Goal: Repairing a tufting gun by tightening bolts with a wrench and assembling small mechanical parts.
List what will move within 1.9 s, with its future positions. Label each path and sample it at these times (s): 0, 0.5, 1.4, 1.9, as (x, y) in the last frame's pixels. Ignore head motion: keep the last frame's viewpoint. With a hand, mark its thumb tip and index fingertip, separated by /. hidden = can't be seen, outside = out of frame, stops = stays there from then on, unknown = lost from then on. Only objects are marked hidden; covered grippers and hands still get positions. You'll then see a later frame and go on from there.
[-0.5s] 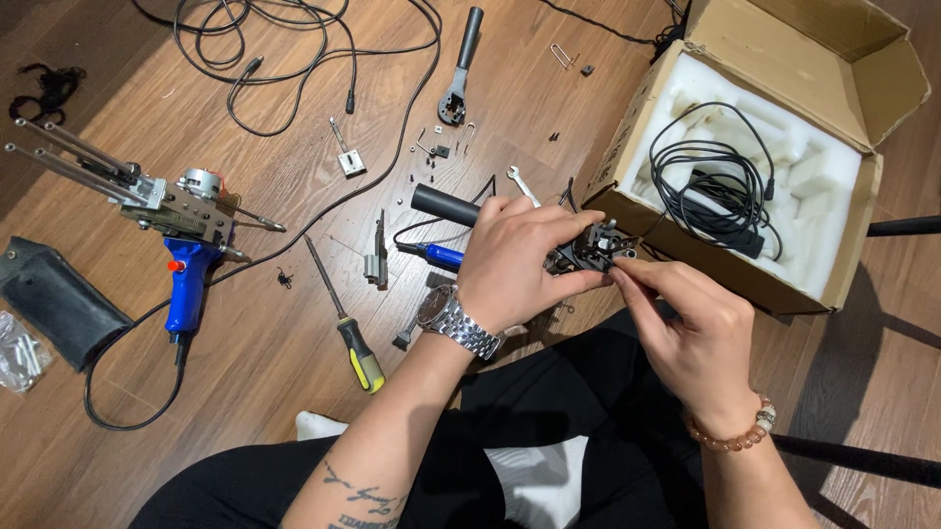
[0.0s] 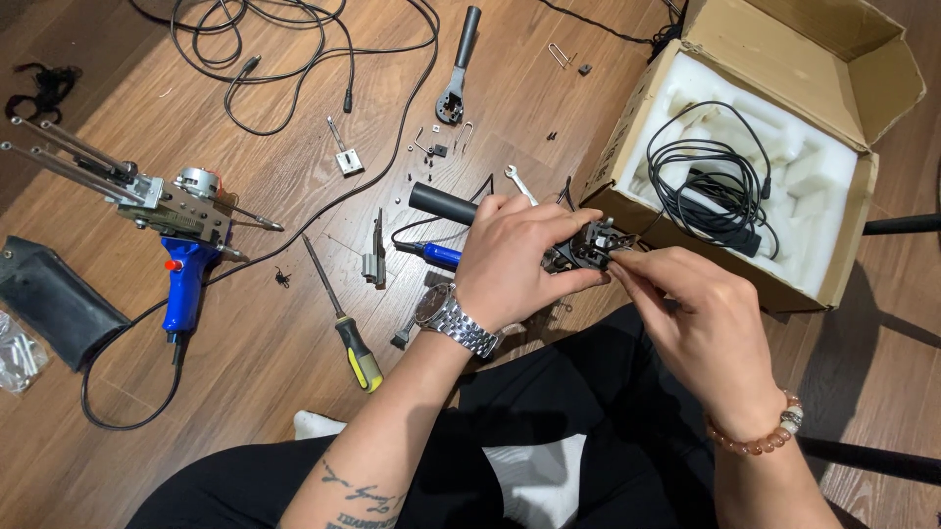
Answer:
left hand: (605, 278)/(601, 214) (601, 275)/(598, 216) (597, 273)/(594, 215) (618, 292)/(595, 194)
right hand: (613, 279)/(611, 263) (602, 274)/(606, 276) (595, 265)/(607, 274) (720, 229)/(709, 216)

